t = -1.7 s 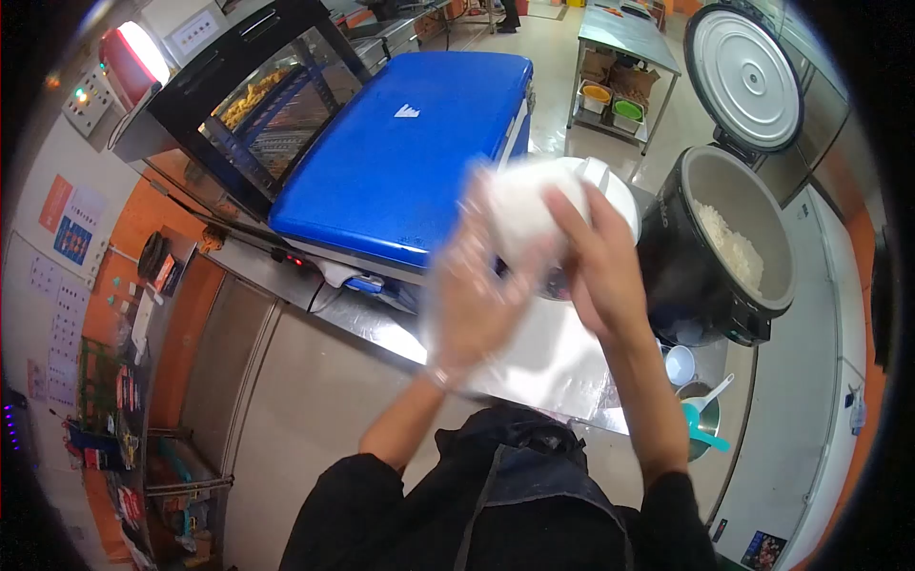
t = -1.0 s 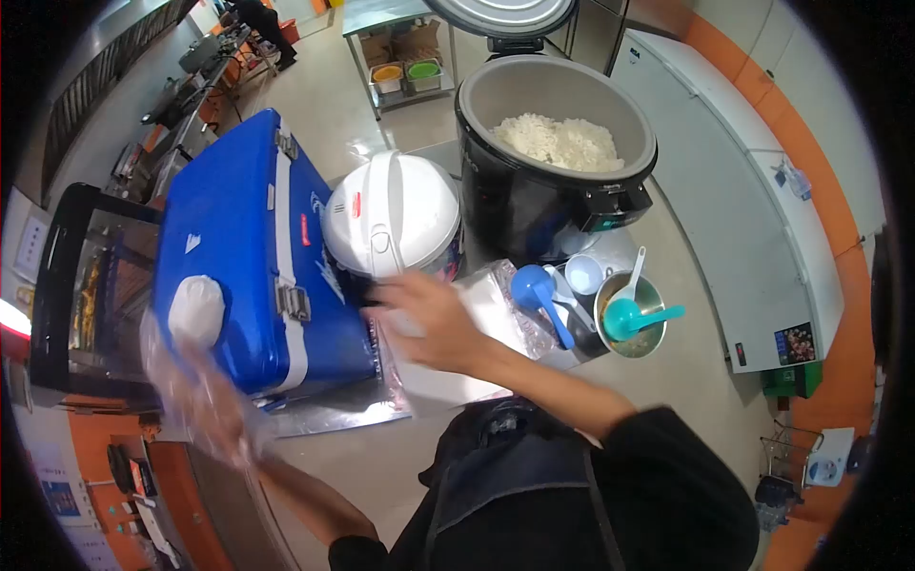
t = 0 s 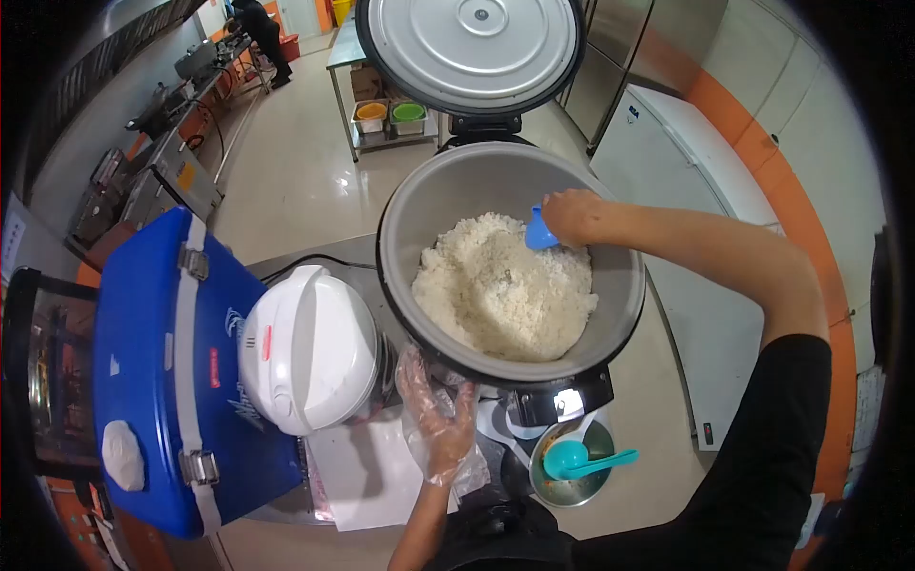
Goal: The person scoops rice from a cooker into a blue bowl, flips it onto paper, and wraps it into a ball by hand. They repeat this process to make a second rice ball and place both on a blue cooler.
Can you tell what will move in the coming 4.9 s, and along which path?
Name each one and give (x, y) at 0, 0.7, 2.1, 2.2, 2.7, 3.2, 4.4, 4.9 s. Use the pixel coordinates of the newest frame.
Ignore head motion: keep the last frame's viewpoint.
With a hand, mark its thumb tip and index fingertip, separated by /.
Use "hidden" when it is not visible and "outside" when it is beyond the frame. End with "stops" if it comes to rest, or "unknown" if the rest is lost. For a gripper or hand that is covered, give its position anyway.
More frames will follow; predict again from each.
blue plastic rice scoop: (542, 230) (493, 315) (450, 281) (444, 290) (441, 262) (477, 267) (364, 482) (367, 484)
dome-shaped portion of rice: hidden hidden (443, 283) (437, 292) (437, 261) (468, 262) hidden hidden
left hand: (471, 380)/(417, 346) (469, 386)/(414, 348) (471, 387)/(409, 344) (473, 387)/(409, 344) (470, 388)/(410, 347) (419, 451)/(380, 418) (341, 491)/(336, 479) (344, 465)/(337, 447)
right hand: (562, 227)/(555, 211) (512, 304)/(522, 306) (486, 277)/(496, 286) (480, 281)/(490, 291) (487, 261)/(492, 274) (540, 291)/(541, 312) (406, 495)/(383, 470) (403, 492)/(379, 470)

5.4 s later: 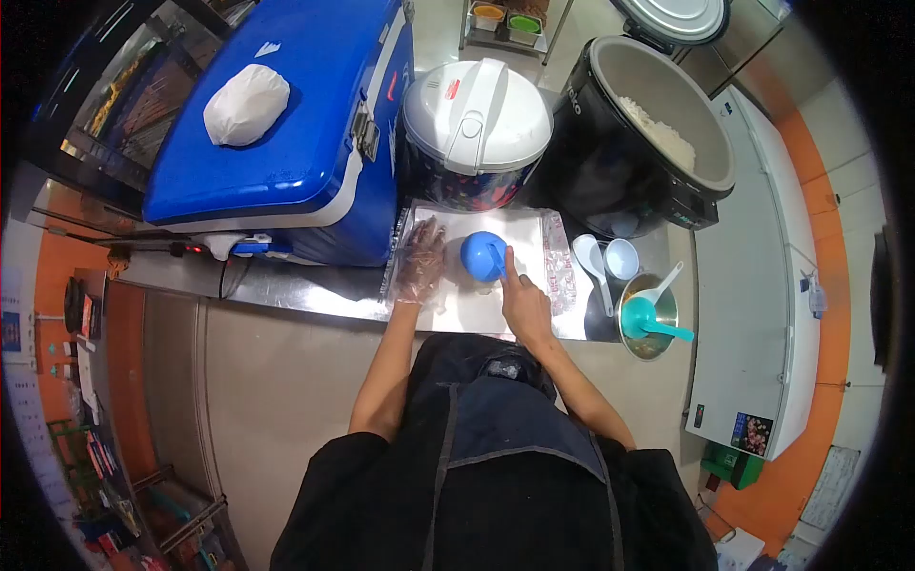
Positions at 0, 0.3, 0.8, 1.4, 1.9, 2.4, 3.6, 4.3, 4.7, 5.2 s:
blue plastic rice scoop: (483, 257) (476, 265) (535, 242) (572, 246) stops
left hand: (440, 244)/(442, 223) (437, 244)/(441, 226) (437, 247)/(440, 225) (439, 291)/(435, 268) (437, 321)/(442, 305) (433, 328)/(440, 317) (443, 320)/(444, 308) (448, 319)/(453, 301) stops
right hand: (507, 284)/(508, 245) (507, 294)/(489, 256) (549, 274)/(564, 245) (575, 270)/(589, 259) (510, 332)/(505, 313) (514, 330)/(510, 324) (496, 330)/(501, 324) (498, 334)/(500, 327) (489, 325)/(491, 320) (490, 328)/(492, 324)

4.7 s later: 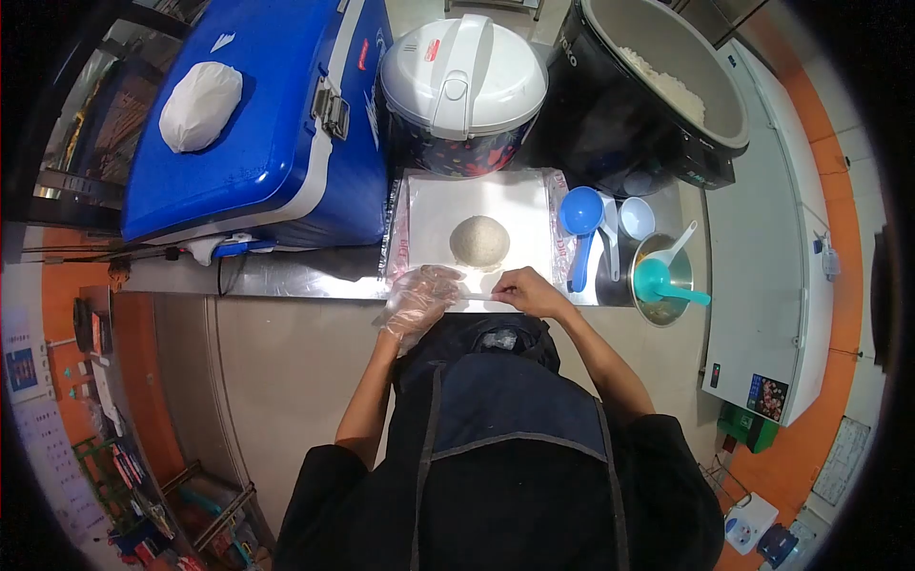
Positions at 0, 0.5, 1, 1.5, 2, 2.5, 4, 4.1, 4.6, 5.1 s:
left hand: (451, 293)/(454, 275) (454, 293)/(456, 279) (449, 287)/(453, 273) (442, 274)/(452, 275) (451, 287)/(453, 274) (454, 288)/(455, 273) (487, 274)/(494, 243) stops
right hand: (494, 296)/(497, 291) (495, 300)/(498, 294) (496, 293)/(496, 291) (494, 291)/(493, 285) (496, 295)/(492, 289) (498, 297)/(498, 289) (498, 204)/(497, 178) (498, 201)/(498, 175) (498, 196)/(495, 184) (507, 208)/(497, 200)

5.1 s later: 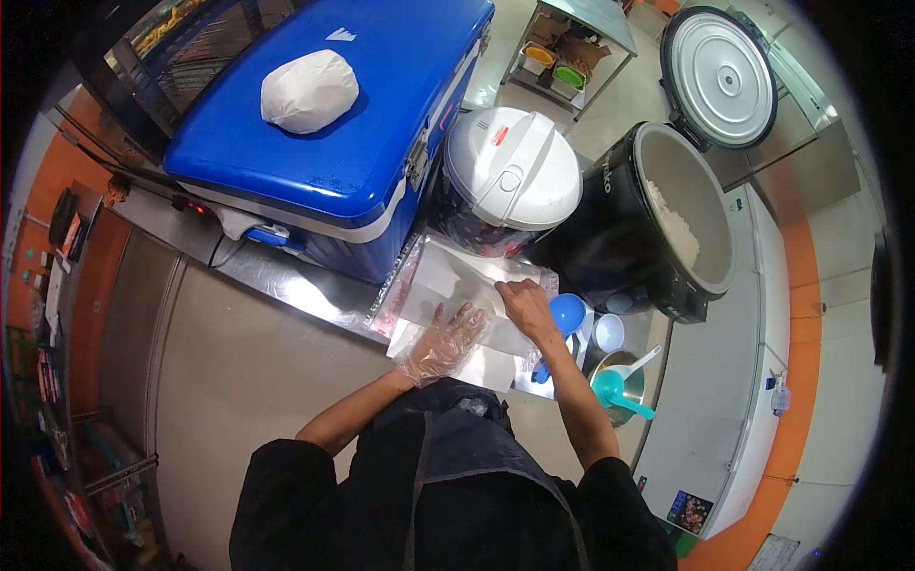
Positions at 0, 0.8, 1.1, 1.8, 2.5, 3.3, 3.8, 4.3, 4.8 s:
left hand: (466, 343)/(483, 319) (474, 325)/(484, 306) (476, 324)/(478, 310) (463, 322)/(469, 303) (456, 306)/(464, 285) (463, 337)/(474, 317) (465, 333)/(473, 314) (464, 331)/(478, 316) (468, 326)/(478, 315)
right hand: (505, 294)/(499, 284) (500, 318)/(496, 312) (499, 324)/(497, 313) (496, 332)/(494, 320) (499, 322)/(498, 310) (495, 302)/(500, 293) (493, 320)/(488, 303) stops

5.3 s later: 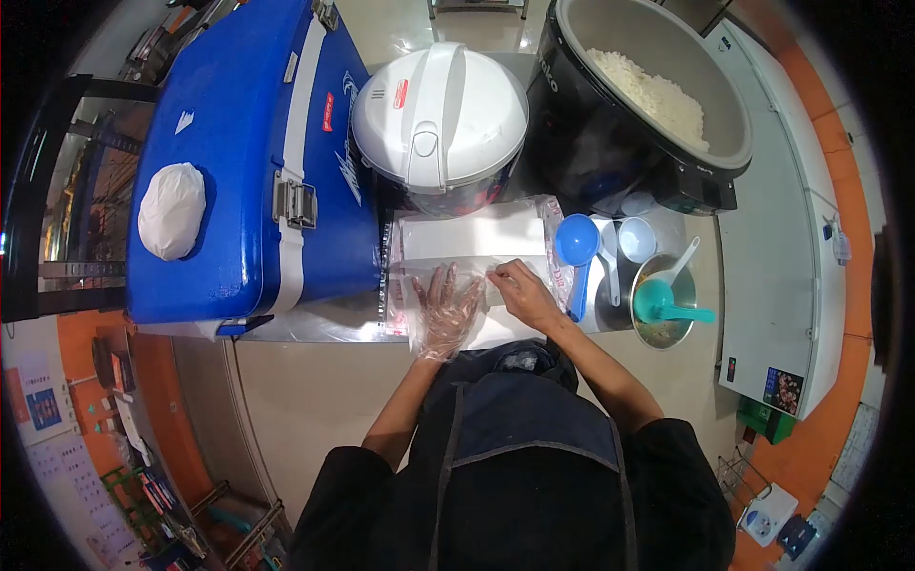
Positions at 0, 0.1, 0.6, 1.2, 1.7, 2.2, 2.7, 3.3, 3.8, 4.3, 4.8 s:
left hand: (473, 295)/(477, 277) (473, 295)/(478, 276) (473, 293)/(475, 274) (453, 303)/(451, 279) (442, 305)/(448, 287) (440, 295)/(447, 289) (443, 286)/(447, 278) (453, 285)/(442, 268) (461, 296)/(456, 281) (494, 285)/(463, 265) (486, 299)/(461, 265)
right hand: (503, 284)/(490, 271) (503, 282)/(492, 271) (502, 287)/(494, 276) (508, 292)/(504, 275) (512, 306)/(508, 283) (517, 302)/(508, 286) (510, 283)/(509, 274) (507, 274)/(511, 256) (510, 296)/(509, 283) (491, 279)/(495, 285) (492, 281)/(501, 264)

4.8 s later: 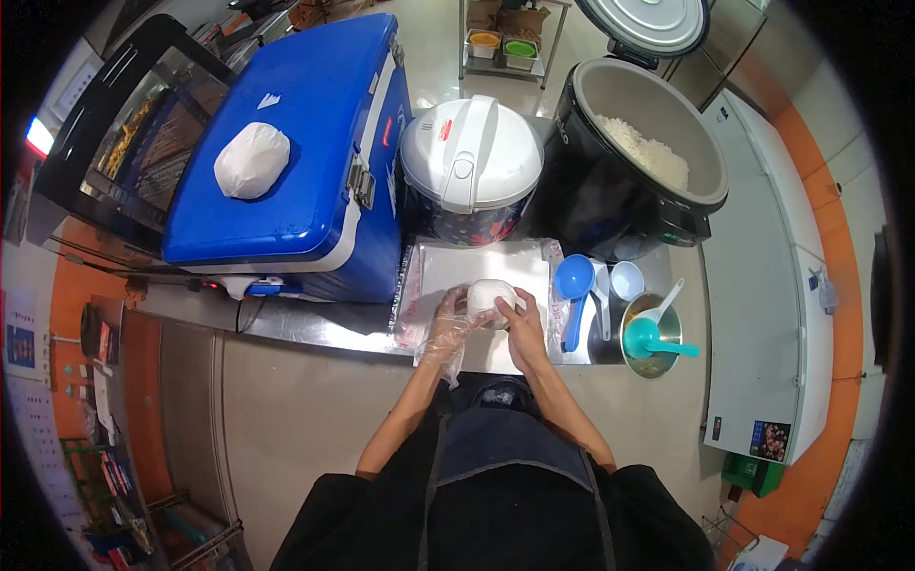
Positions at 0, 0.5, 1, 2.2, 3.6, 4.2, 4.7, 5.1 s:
blue plastic rice scoop: (575, 278) (575, 278) (575, 278) hidden (575, 273) (678, 118) (635, 182) (630, 181)
white wrapping paper sheet: (490, 301) (487, 308) (491, 305) (294, 97) stops
left hand: (494, 312)/(473, 283) (481, 306)/(469, 292) (471, 301)/(477, 297) (292, 91)/(280, 88) (526, 288)/(525, 270) (608, 205)/(581, 169) stops
right hand: (501, 296)/(508, 286) (500, 299)/(495, 292) (502, 294)/(494, 286) (279, 67)/(301, 73) (581, 316)/(596, 298) (713, 130)/(701, 108) (672, 175)/(665, 174) (658, 175)/(657, 174)

